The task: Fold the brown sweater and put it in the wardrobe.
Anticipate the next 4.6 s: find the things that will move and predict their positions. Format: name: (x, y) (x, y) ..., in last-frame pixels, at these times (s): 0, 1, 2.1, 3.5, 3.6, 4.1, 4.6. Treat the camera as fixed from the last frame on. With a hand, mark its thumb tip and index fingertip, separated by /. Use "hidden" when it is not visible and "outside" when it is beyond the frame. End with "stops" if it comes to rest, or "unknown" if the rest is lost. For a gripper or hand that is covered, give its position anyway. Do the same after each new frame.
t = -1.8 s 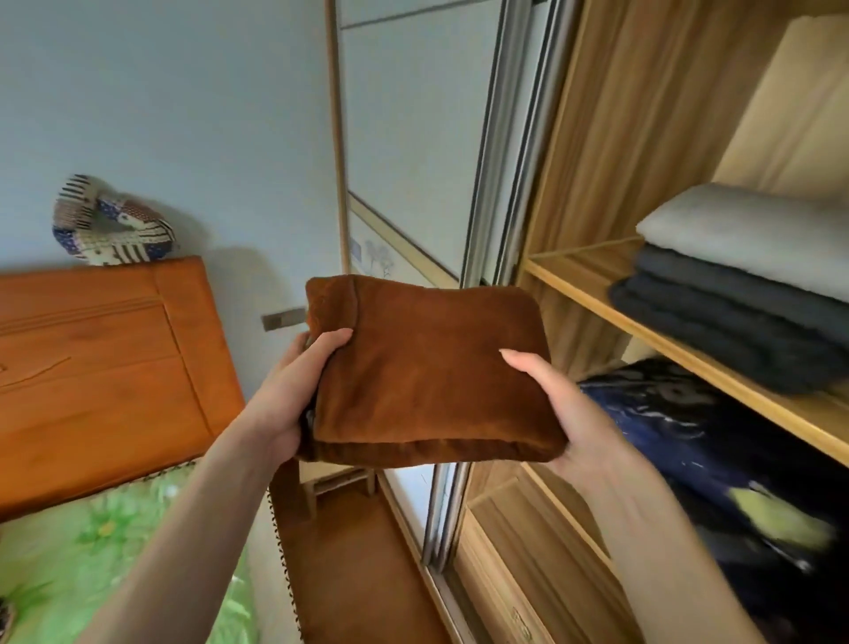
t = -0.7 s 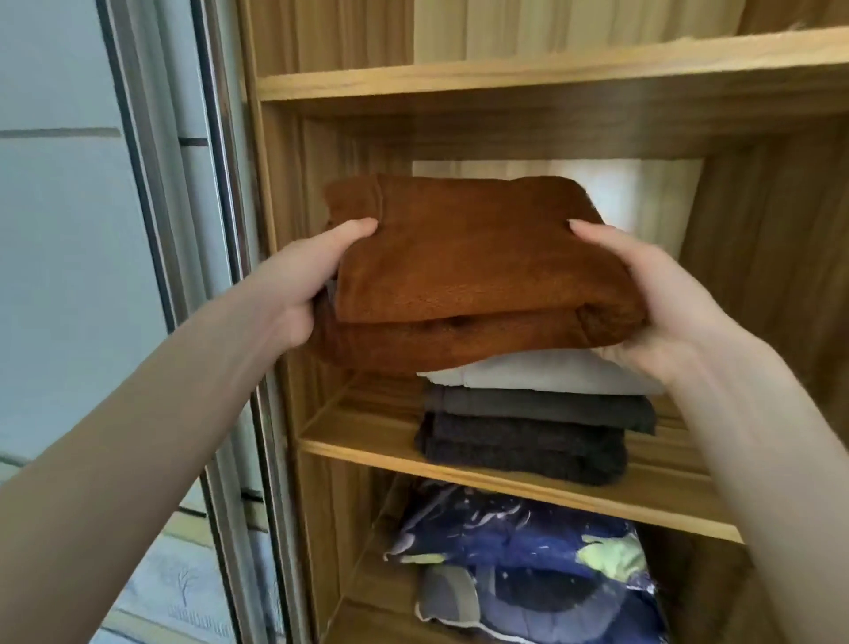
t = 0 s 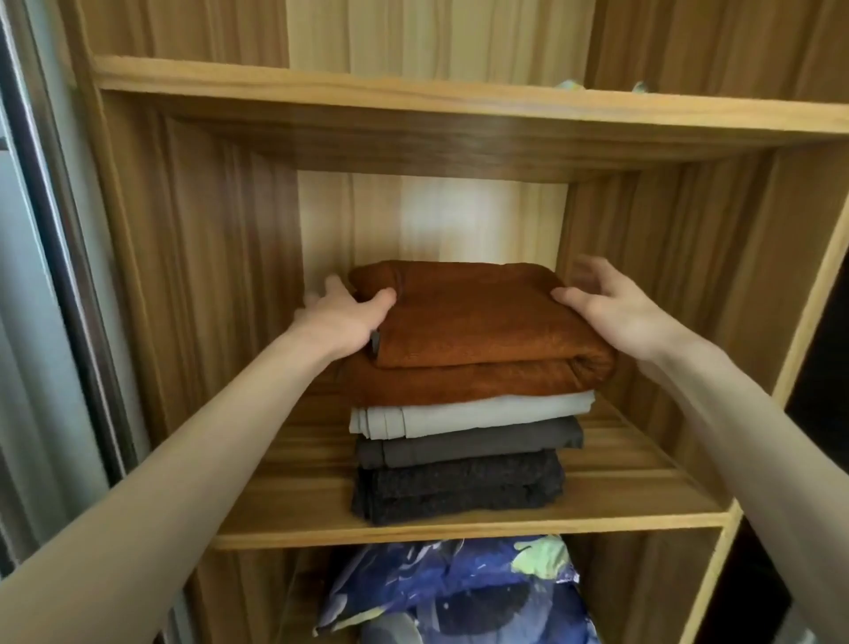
brown sweater: (478, 332) (466, 336) (407, 347) hidden hidden hidden hidden
white sliding wardrobe door: (46, 359) (46, 359) (47, 324) (301, 361) (323, 361) (454, 372) (570, 380)
left hand: (396, 286)/(336, 280) (413, 328)/(409, 301) (183, 399)/(142, 288) (326, 408)/(316, 336) (351, 410)/(337, 341) (426, 412)/(389, 346) (510, 417)/(485, 354)
right hand: (547, 287)/(562, 260) (479, 299)/(477, 265) (234, 352)/(254, 258) (430, 376)/(467, 306) (459, 377)/(497, 308) (581, 375)/(622, 310) (698, 377)/(746, 315)

